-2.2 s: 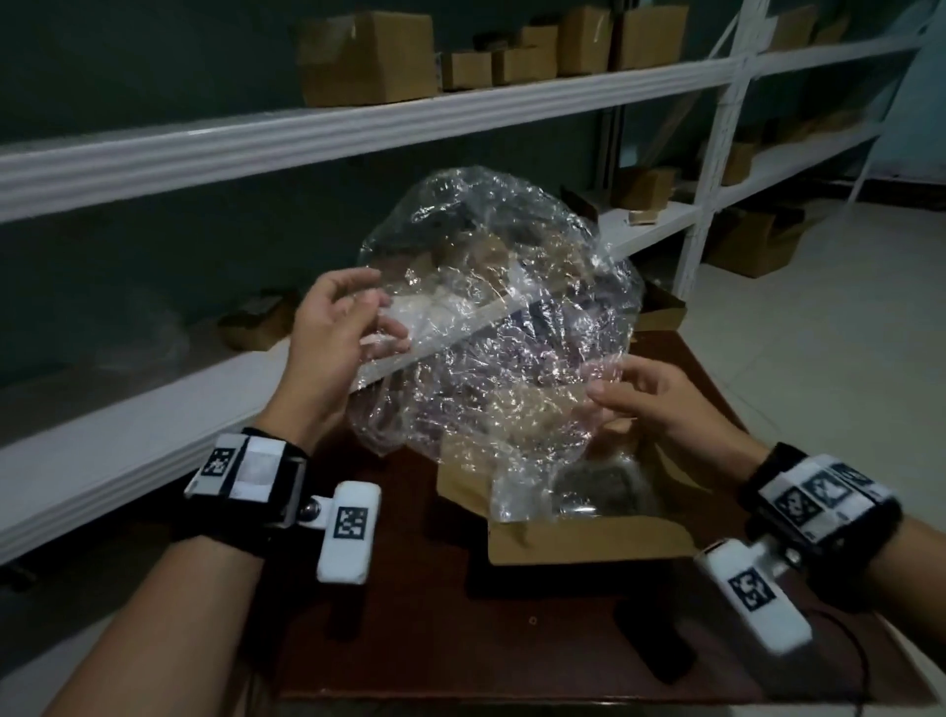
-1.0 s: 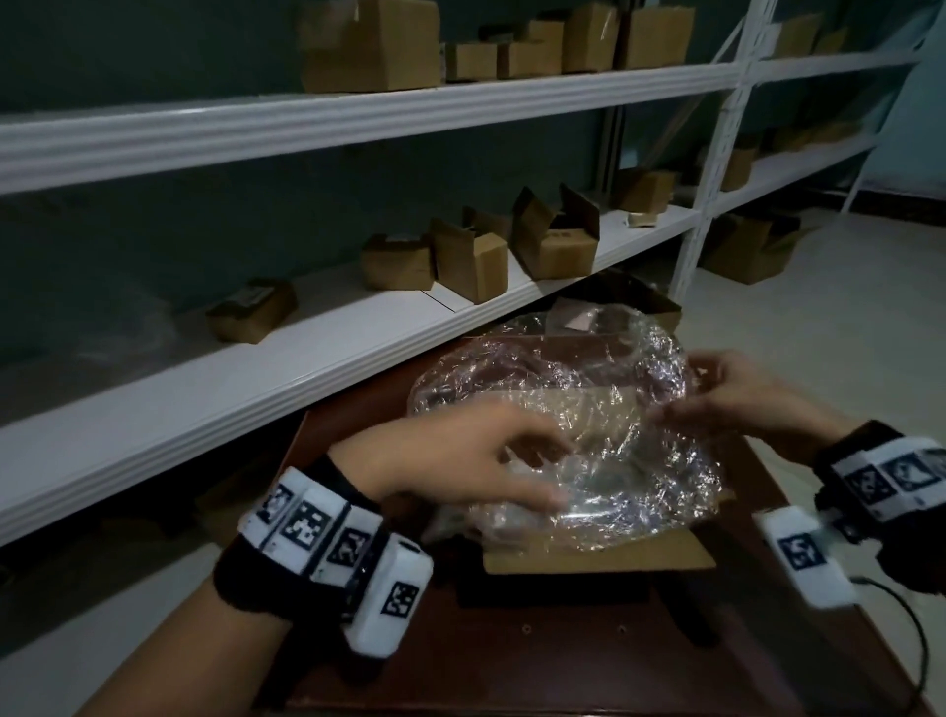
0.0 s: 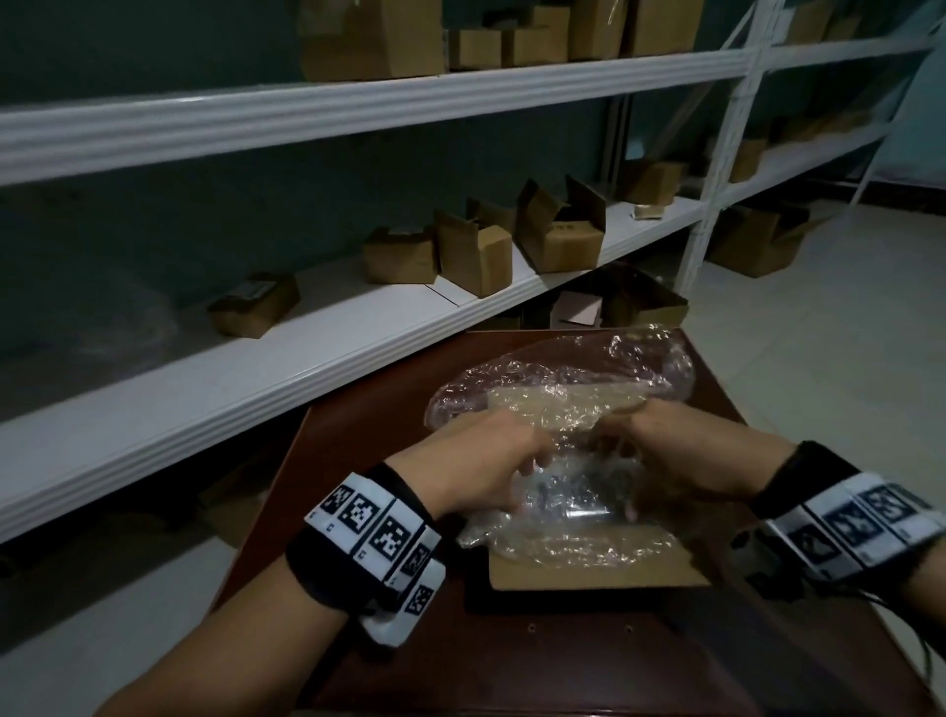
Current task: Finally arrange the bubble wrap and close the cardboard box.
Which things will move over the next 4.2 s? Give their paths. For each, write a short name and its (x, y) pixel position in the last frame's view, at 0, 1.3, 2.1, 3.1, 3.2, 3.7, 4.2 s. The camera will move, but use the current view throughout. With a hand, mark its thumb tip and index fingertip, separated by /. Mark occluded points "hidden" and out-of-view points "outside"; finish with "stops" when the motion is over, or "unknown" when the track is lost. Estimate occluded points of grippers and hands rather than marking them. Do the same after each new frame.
clear bubble wrap sheet: (573, 451) (595, 456) (586, 463) stops
left hand: (519, 502)/(548, 459) (511, 485)/(557, 450) (512, 486)/(556, 452) (543, 513)/(518, 498) (538, 538)/(518, 520) (512, 516)/(528, 525) (565, 524)/(533, 513)
right hand: (619, 470)/(580, 436) (612, 400)/(622, 388) (618, 448)/(649, 470) (625, 515)/(596, 465) (623, 519)/(599, 467) (618, 519)/(597, 461) (614, 512)/(613, 485)

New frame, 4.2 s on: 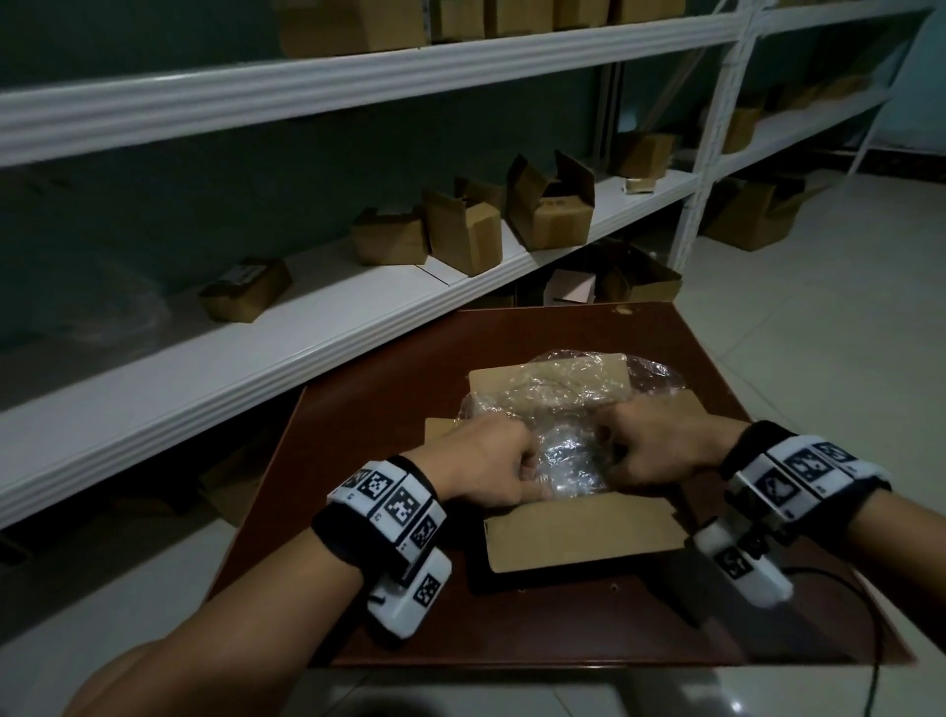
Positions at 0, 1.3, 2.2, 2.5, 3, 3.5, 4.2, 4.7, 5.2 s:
clear bubble wrap sheet: (569, 433) (571, 441) (583, 427) (578, 434) (576, 456) (567, 454) (570, 466) stops
left hand: (552, 490)/(521, 481) (557, 450)/(543, 445) (565, 461)/(561, 437) (549, 503)/(555, 441) (542, 492)/(545, 456) (532, 495)/(563, 427) (547, 492)/(575, 427) (545, 491)/(576, 430) (538, 493)/(572, 427)
right hand: (599, 478)/(598, 452) (551, 486)/(594, 506) (562, 479)/(594, 511) (561, 484)/(608, 505) (547, 408)/(533, 408) (576, 439)/(603, 452) (608, 445)/(601, 449) (587, 436)/(615, 446) (594, 446)/(603, 444)

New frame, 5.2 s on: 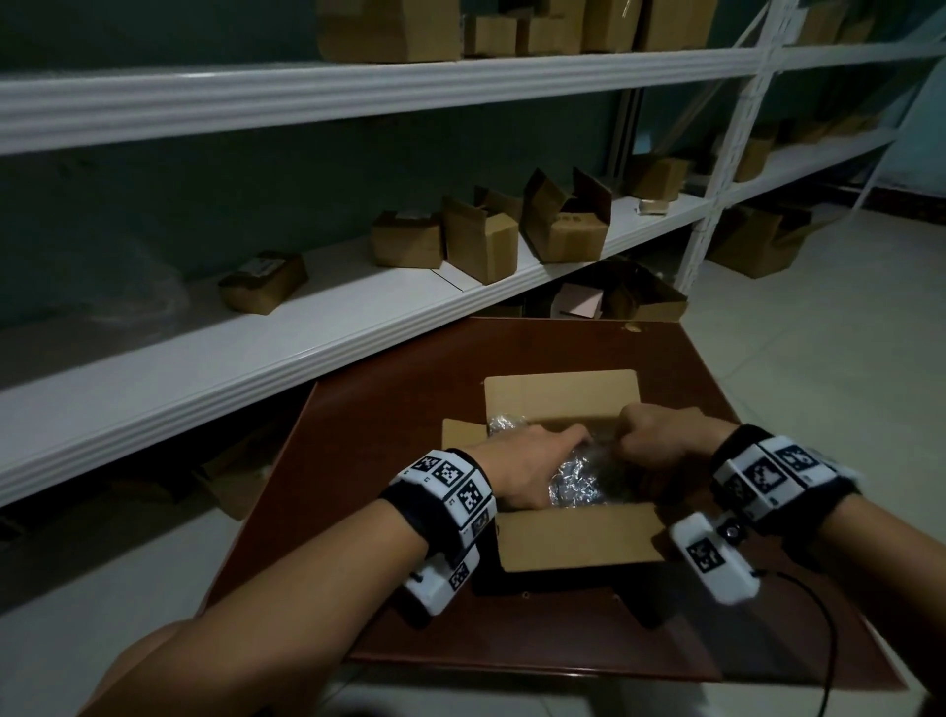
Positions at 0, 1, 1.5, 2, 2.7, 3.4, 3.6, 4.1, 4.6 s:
left hand: (545, 501)/(581, 439) (561, 506)/(586, 435) (536, 459)/(522, 447) (525, 497)/(521, 489) (515, 497)/(516, 457) (505, 466)/(521, 458) (517, 494)/(518, 474) (529, 505)/(506, 466) (524, 496)/(514, 472)
right hand: (604, 458)/(612, 457) (609, 502)/(600, 467) (607, 494)/(605, 461) (605, 504)/(603, 463) (596, 500)/(605, 468) (604, 498)/(603, 468) (605, 500)/(607, 460) (591, 502)/(605, 459) (597, 495)/(609, 462)

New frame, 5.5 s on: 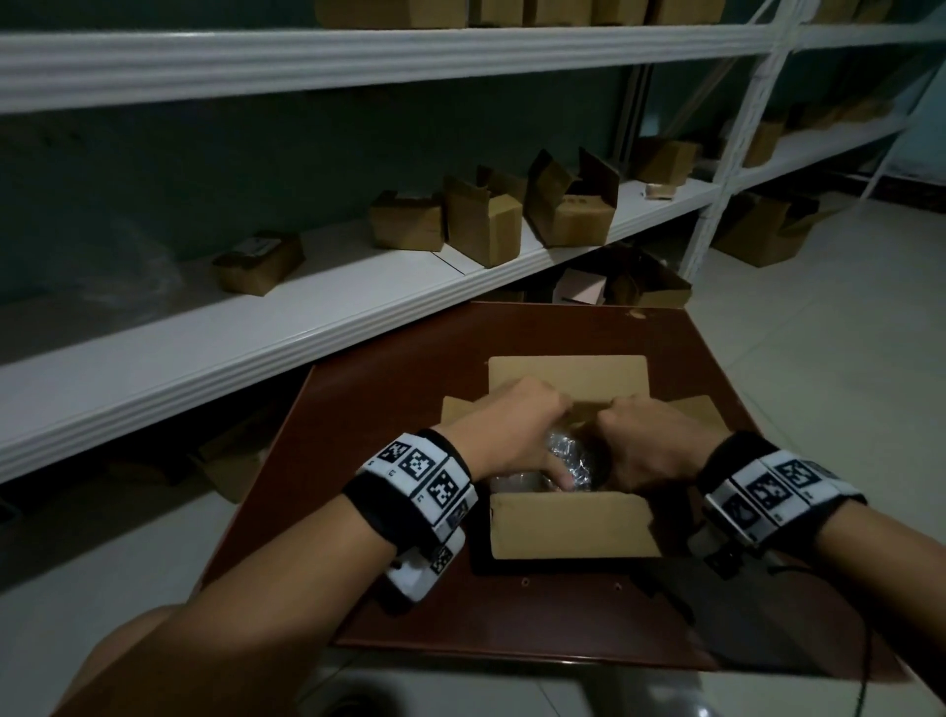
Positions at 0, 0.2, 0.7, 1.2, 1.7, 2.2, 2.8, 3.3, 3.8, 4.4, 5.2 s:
clear bubble wrap sheet: (571, 461) (588, 456) (584, 466) (592, 466) (588, 466) (604, 461) (597, 454) (611, 471) (612, 455) stops
left hand: (566, 490)/(550, 433) (569, 491)/(564, 444) (565, 492)/(562, 452) (558, 489)/(566, 448) (556, 491)/(573, 440) (560, 489)/(574, 438) (506, 482)/(560, 439) (531, 484)/(559, 434) (483, 388)/(461, 361) (503, 364)/(494, 383) (559, 547)/(546, 450)
right hand: (592, 478)/(597, 451) (603, 482)/(576, 430) (594, 481)/(580, 441) (611, 484)/(601, 445) (609, 474)/(590, 436) (606, 478)/(594, 443) (623, 472)/(596, 432) (643, 462)/(603, 427) (669, 371)/(686, 368) (636, 373)/(633, 381) (591, 418)/(600, 418)

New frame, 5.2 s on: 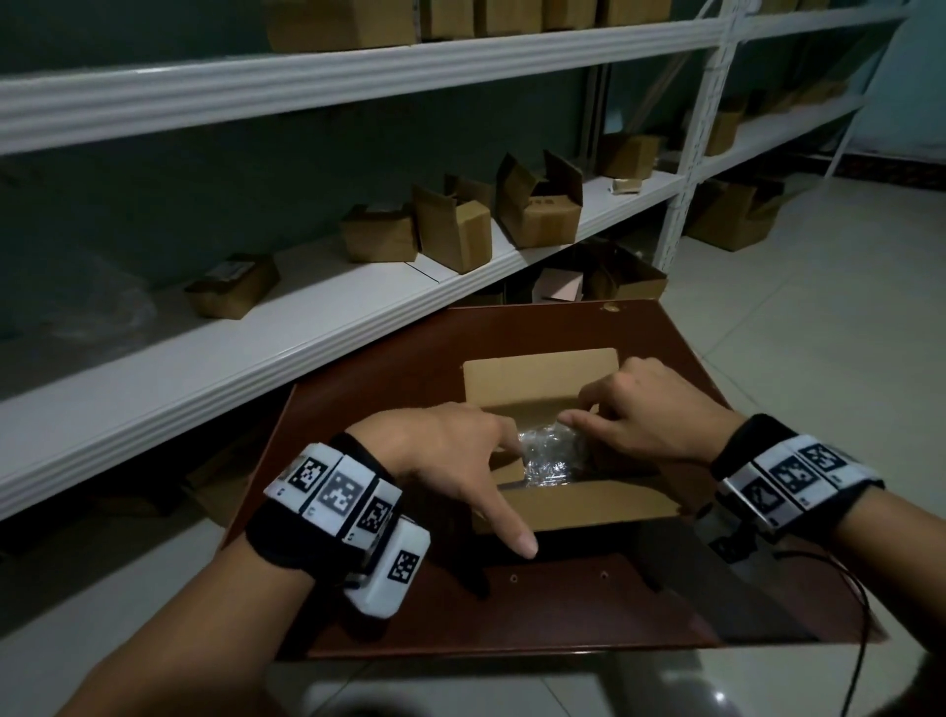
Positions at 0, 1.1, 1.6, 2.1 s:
left hand: (534, 541)/(523, 448) (515, 450)/(513, 409) (510, 449)/(491, 324) (517, 449)/(510, 383)
right hand: (561, 413)/(573, 412) (574, 411)/(578, 401) (583, 374)/(587, 326) (592, 364)/(590, 369)

